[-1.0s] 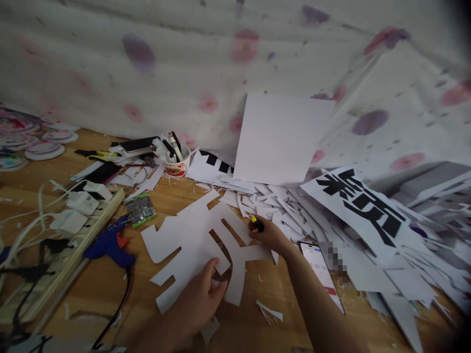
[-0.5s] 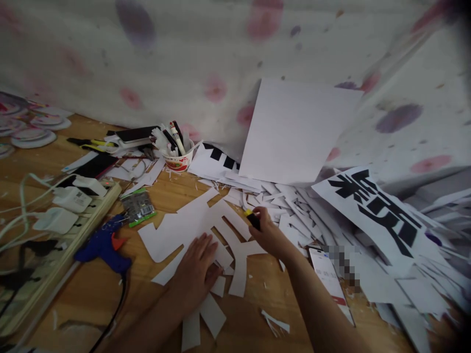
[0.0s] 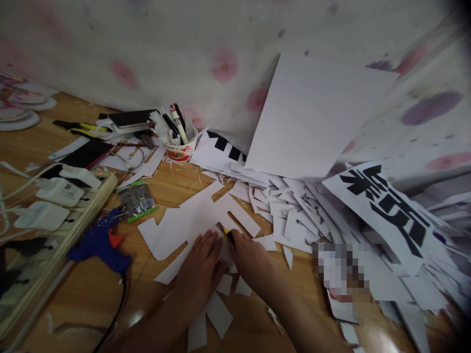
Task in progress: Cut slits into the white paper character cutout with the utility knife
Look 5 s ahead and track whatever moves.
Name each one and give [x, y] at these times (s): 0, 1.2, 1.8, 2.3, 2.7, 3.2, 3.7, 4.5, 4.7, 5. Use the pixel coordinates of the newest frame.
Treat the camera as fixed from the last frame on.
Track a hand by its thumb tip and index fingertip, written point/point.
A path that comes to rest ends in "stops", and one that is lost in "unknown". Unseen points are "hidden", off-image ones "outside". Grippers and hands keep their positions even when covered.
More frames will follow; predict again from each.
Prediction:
yellow and black utility knife: [229, 234] [223, 231] [223, 231] [225, 232] [227, 235] [230, 239] [232, 242] [238, 248] [239, 250] [241, 251]
right hand: [233, 243]/[230, 243] [229, 241]/[227, 232] [233, 244]/[226, 221] [235, 244]/[227, 224] [234, 246]/[229, 226] [238, 249]/[231, 229] [249, 255]/[233, 237] [252, 260]/[240, 241] [252, 263]/[240, 242] [251, 265]/[241, 245]

